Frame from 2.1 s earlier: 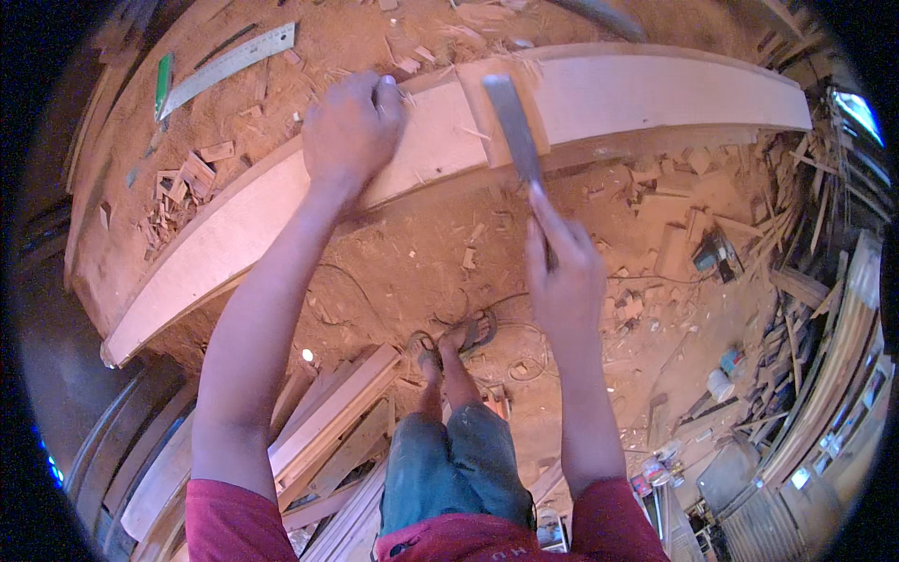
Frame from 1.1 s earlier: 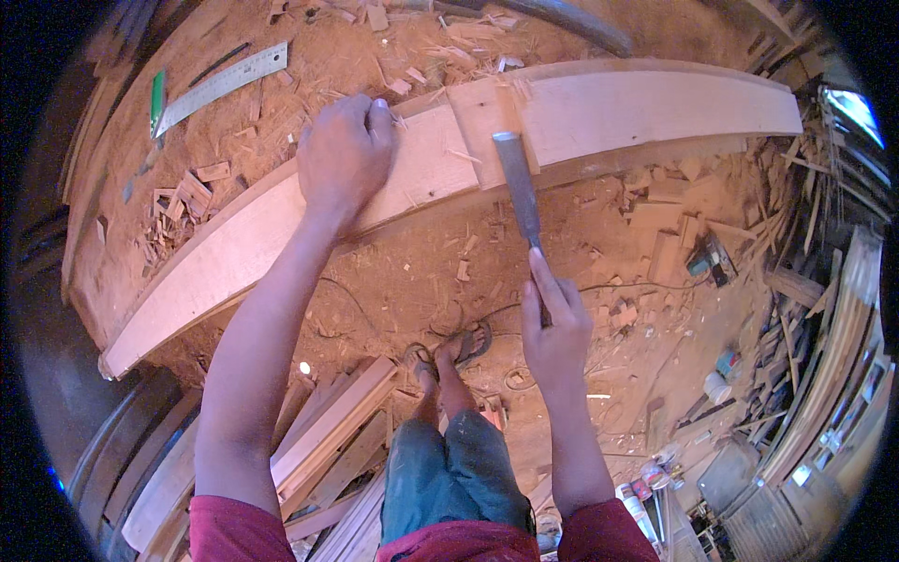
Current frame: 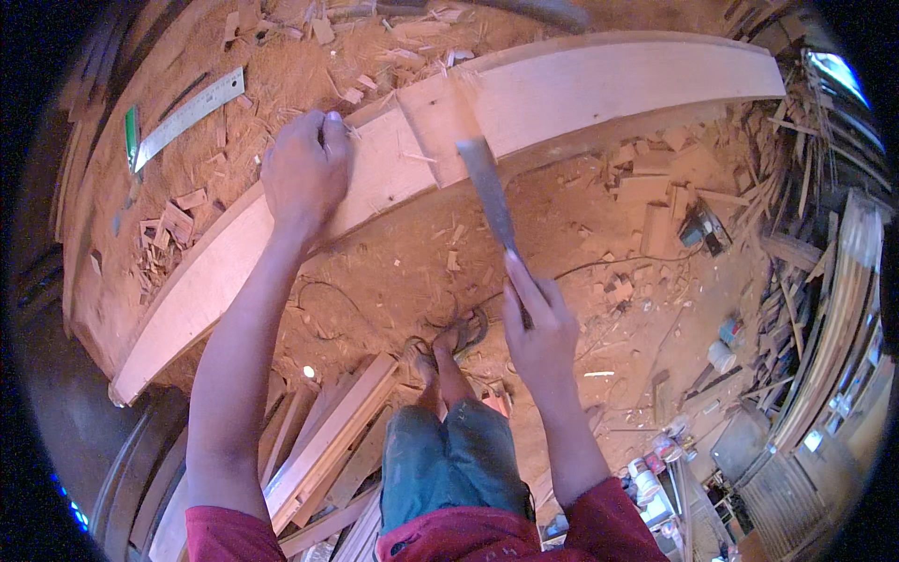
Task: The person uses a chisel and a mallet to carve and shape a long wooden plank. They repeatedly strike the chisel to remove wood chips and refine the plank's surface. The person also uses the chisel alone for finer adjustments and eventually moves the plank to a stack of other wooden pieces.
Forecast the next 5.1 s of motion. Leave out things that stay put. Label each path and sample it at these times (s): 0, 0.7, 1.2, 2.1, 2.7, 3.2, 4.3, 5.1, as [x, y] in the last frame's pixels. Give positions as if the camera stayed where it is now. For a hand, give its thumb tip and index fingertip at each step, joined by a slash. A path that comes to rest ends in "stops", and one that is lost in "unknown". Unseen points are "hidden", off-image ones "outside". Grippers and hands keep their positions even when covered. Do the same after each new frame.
wide steel chisel: [496, 215] [510, 245] [506, 236] [482, 164] [493, 229] [489, 180] [471, 168] [481, 202]
left hand: [336, 114]/[328, 131] [335, 114]/[325, 132] [333, 110]/[319, 121] [335, 105]/[323, 112] [338, 107]/[327, 111] [341, 108]/[330, 114] stops
right hand: [510, 301]/[515, 263] [521, 317]/[524, 281] [521, 308]/[524, 275] [503, 240]/[502, 203] [505, 300]/[507, 262] [505, 265]/[506, 225] [491, 251]/[489, 212] [499, 277]/[499, 240]

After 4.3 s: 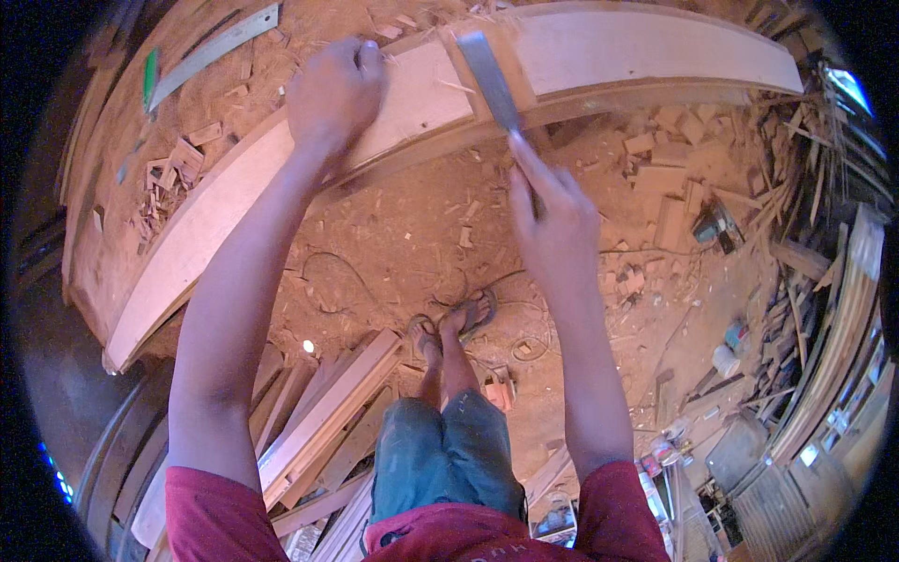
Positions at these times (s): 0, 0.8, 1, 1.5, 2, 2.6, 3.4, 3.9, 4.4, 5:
wide steel chisel: [503, 105] [514, 144] [518, 142] [525, 158] [530, 162] [515, 169] [490, 126] [590, 195] [557, 134] outside
left hand: [371, 46]/[358, 57] [370, 49]/[356, 61] [369, 41]/[353, 51] [371, 46]/[357, 56] [367, 43]/[352, 52] [367, 45]/[355, 56] [368, 44]/[355, 59] [367, 47]/[353, 63] [365, 50]/[352, 71] [380, 70]/[369, 83]
right hand: [520, 193]/[520, 150] [527, 223]/[529, 182] [526, 210]/[527, 171] [535, 226]/[538, 182] [533, 225]/[537, 185] [526, 236]/[530, 195] [504, 205]/[504, 160] [579, 267]/[595, 234] [537, 214]/[568, 176] outside

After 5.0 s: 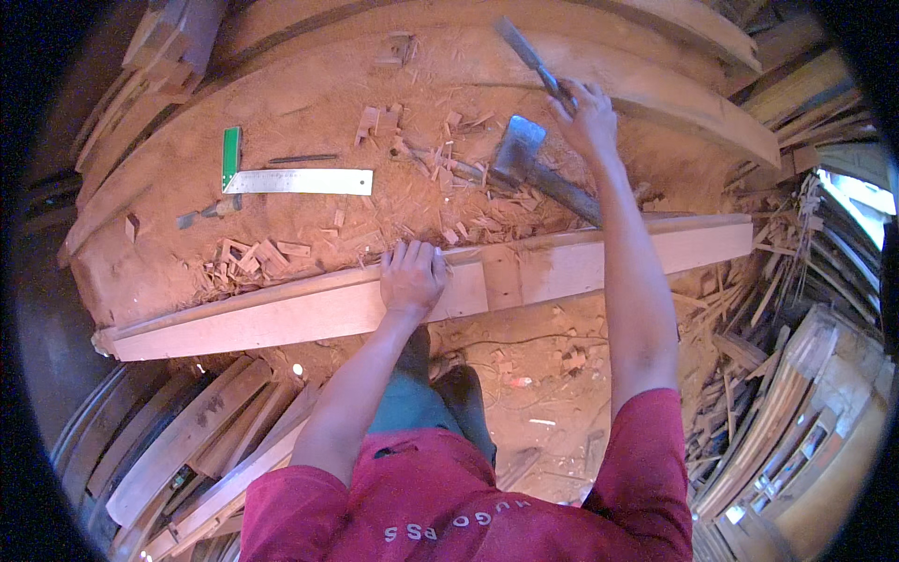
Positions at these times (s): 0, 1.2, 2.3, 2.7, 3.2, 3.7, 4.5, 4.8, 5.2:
long curved notched plank: [464, 285] [450, 284] [481, 400] [481, 437] [505, 469] [443, 497] [200, 509] [139, 499] [128, 509]
left hand: [435, 254]/[425, 257] [278, 272]/[293, 275] [306, 465]/[302, 406] [421, 518]/[416, 464] [461, 541]/[467, 502] [413, 545]/[409, 520] [221, 532]/[179, 502] [176, 513]/[138, 490] [181, 511]/[149, 488]
right hand: [548, 104]/[558, 83] [621, 252]/[630, 257] [760, 322]/[747, 294] [743, 292]/[727, 270] [701, 302]/[681, 275] [603, 338]/[585, 294] [136, 405]/[142, 364] [73, 406]/[72, 377] unknown

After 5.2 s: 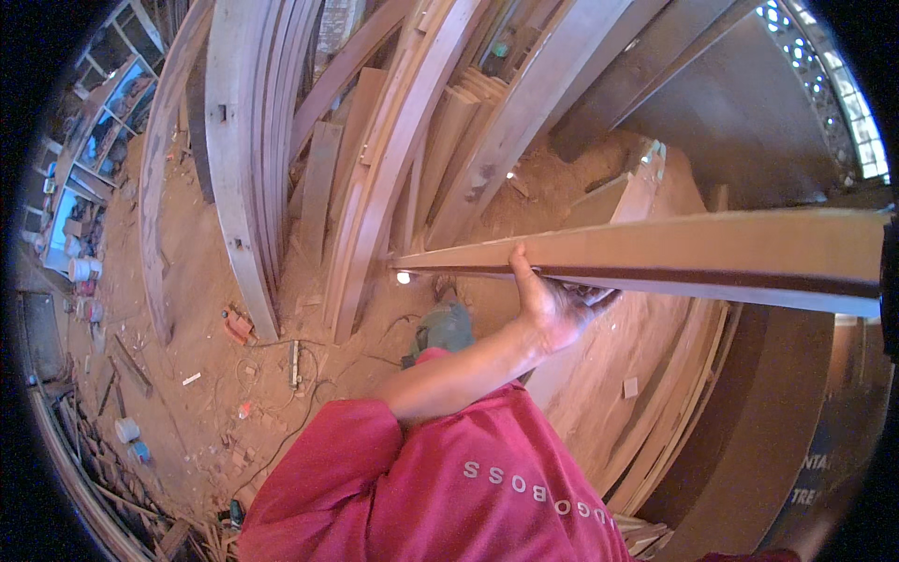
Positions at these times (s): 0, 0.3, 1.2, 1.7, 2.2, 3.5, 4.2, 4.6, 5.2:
long curved notched plank: [660, 256] [655, 147] [450, 4] outside outside outside outside stops
short wide wooden board: [513, 119] [513, 119] [513, 119] [553, 64] [512, 73] [533, 49] [550, 62] [540, 87] hidden
left hand: [516, 245]/[589, 251] [555, 166]/[591, 196] outside outside outside [568, 0]/outside [471, 209]/[450, 214] [491, 270]/[489, 283] [471, 437]/[473, 434]
right hand: [766, 354]/[760, 354] [804, 197]/[801, 206] outside outside outside outside outside outside [435, 232]/[437, 228]

